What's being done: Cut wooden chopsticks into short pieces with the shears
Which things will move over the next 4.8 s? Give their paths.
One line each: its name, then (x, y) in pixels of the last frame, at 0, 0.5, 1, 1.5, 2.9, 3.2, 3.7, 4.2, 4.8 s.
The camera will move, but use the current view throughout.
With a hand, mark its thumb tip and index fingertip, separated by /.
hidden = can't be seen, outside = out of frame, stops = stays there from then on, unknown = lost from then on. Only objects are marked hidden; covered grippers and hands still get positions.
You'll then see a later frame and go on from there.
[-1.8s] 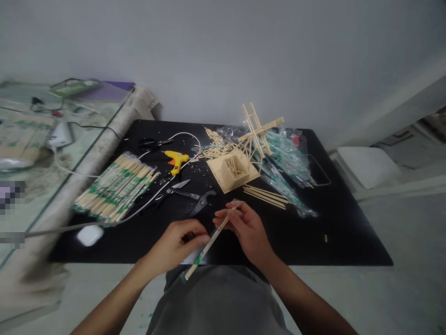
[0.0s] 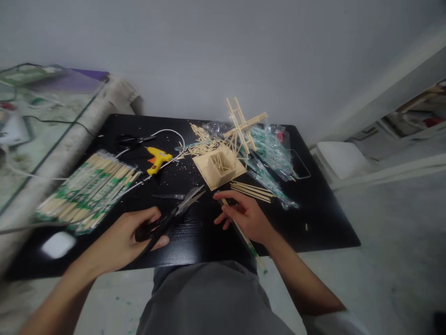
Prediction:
black-handled scissors: (171, 217) (178, 213) (183, 212) (184, 213) (184, 206) (182, 211) (185, 216) (184, 220) (185, 221)
clear and green chopstick wrapper: (242, 234) (248, 211) (237, 225) (237, 225) (244, 223) (238, 223) (247, 229) stops
wooden chopstick: (242, 234) (248, 211) (237, 225) (237, 225) (243, 221) (238, 223) (247, 229) stops
wooden chopstick: (240, 234) (246, 212) (236, 224) (236, 225) (242, 222) (236, 223) (246, 229) stops
left hand: (167, 237)/(149, 237) (168, 228)/(159, 232) (169, 227)/(164, 231) (168, 226)/(164, 232) (178, 222)/(162, 230) (178, 224)/(162, 231) (176, 232)/(157, 236) (176, 235)/(160, 240) (177, 234)/(161, 240)
right hand: (220, 207)/(214, 199) (236, 192)/(227, 182) (226, 201)/(216, 188) (224, 202)/(214, 189) (226, 194)/(221, 192) (226, 194)/(213, 200) (222, 201)/(225, 189) (223, 204)/(216, 189) (221, 209)/(213, 191)

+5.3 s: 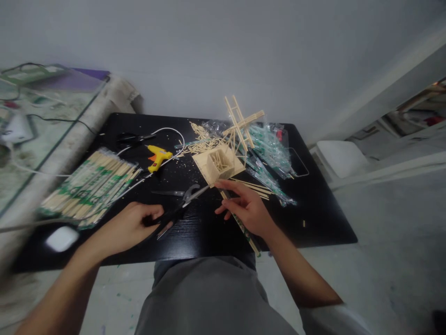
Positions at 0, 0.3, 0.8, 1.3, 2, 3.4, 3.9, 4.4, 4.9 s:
black-handled scissors: (178, 209) (152, 199) (128, 204) (134, 202) stops
clear and green chopstick wrapper: (242, 224) (238, 218) (230, 207) (224, 203) (223, 207) (275, 174) hidden hidden hidden
wooden chopstick: (242, 224) (238, 218) (229, 205) (225, 201) (225, 197) (191, 202) (210, 207) (246, 215) (242, 204)
wooden chopstick: (240, 224) (236, 218) (228, 205) (223, 201) (224, 197) (192, 206) (210, 212) (216, 212) (216, 212)
left hand: (170, 224)/(154, 231) (149, 217)/(142, 219) (126, 220)/(116, 228) (170, 208)/(163, 215) (224, 197)/(226, 192) (168, 186)/(167, 191) (194, 210)/(195, 210) (191, 220)/(190, 210) (177, 213)/(175, 194)
right hand: (222, 202)/(218, 182) (224, 198)/(223, 178) (221, 196)/(222, 190) (223, 198)/(226, 194) (223, 199)/(222, 197) (272, 175)/(278, 167) (222, 215)/(219, 214) (244, 201)/(234, 202) (234, 197)/(234, 199)

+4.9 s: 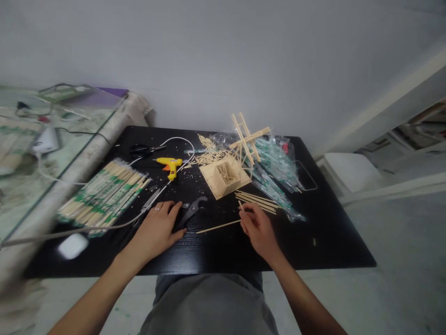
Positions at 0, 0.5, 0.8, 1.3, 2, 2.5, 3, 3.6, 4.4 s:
dark gray shears: (188, 212) (193, 179) (217, 145) (224, 151) (225, 153) (225, 155) stops
wooden chopstick: (249, 218) (240, 179) (243, 149) (247, 156) (246, 159) (246, 159) (245, 158) (245, 159) (247, 168)
left hand: (183, 224)/(182, 204) (190, 189)/(186, 188) (206, 165)/(202, 163) (206, 171)/(204, 166) (205, 174)/(202, 172) (207, 173)/(204, 172) (205, 174)/(204, 172) (202, 175)/(202, 173) (201, 177)/(202, 174)
right hand: (240, 211)/(240, 212) (239, 180)/(232, 169) (245, 152)/(238, 146) (245, 156)/(241, 157) (243, 156)/(239, 161) (245, 156)/(238, 164) (245, 156)/(239, 165) (245, 156)/(241, 166) (242, 159)/(244, 176)

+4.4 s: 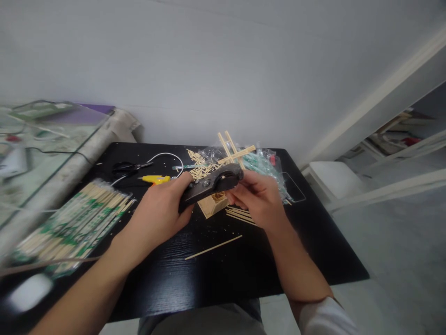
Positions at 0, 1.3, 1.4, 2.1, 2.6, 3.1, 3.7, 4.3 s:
dark gray shears: (210, 185) (206, 186) (206, 186) (206, 187) (203, 186) (199, 181) (182, 180) (187, 168)
wooden chopstick: (233, 192) (232, 193) (232, 193) (239, 203) (238, 205) (239, 209) (240, 209) (239, 205)
left hand: (188, 199)/(188, 196) (186, 201)/(186, 199) (186, 200)/(185, 198) (187, 200)/(188, 199) (187, 201)/(188, 200) (194, 194)/(196, 199) (179, 188)/(171, 188) (187, 178)/(176, 182)
right hand: (227, 183)/(231, 199) (224, 182)/(219, 193) (224, 182)/(219, 192) (224, 182)/(220, 199) (219, 179)/(218, 193) (220, 178)/(216, 191) (223, 174)/(215, 170) (223, 175)/(220, 173)

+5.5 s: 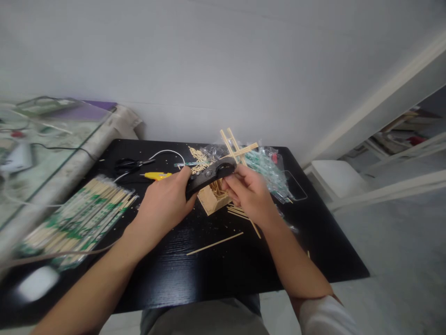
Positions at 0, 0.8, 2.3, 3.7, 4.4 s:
wooden chopstick: (244, 205) (248, 213) (247, 211) (205, 209) (210, 219)
short wooden stick: hidden hidden hidden (246, 218) (216, 223)
left hand: (192, 189)/(188, 185) (190, 190)/(187, 186) (194, 188)/(188, 190) (203, 189)/(194, 192) (212, 190)/(208, 191)
right hand: (224, 175)/(226, 182) (224, 174)/(228, 186) (222, 174)/(223, 183) (250, 221)/(244, 220) (210, 223)/(209, 216)

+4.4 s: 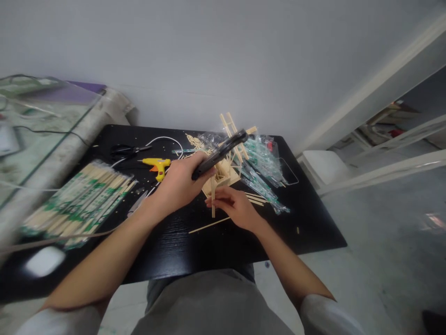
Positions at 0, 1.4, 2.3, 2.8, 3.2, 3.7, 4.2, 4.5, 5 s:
dark gray shears: (217, 156) (202, 176) (204, 179) (202, 181) (196, 180) (190, 192) stops
short wooden stick: (217, 202) (209, 200) (209, 197) (209, 197) (209, 196) (208, 199) stops
left hand: (214, 170)/(210, 172) (210, 191)/(206, 190) (208, 192)/(205, 192) (209, 192)/(204, 193) (203, 191)/(200, 190) (174, 200)/(180, 181) (173, 199)/(181, 188) (167, 199)/(176, 194) (166, 199)/(175, 194)
right hand: (212, 202)/(210, 197) (205, 203)/(203, 207) (204, 201)/(203, 199) stops

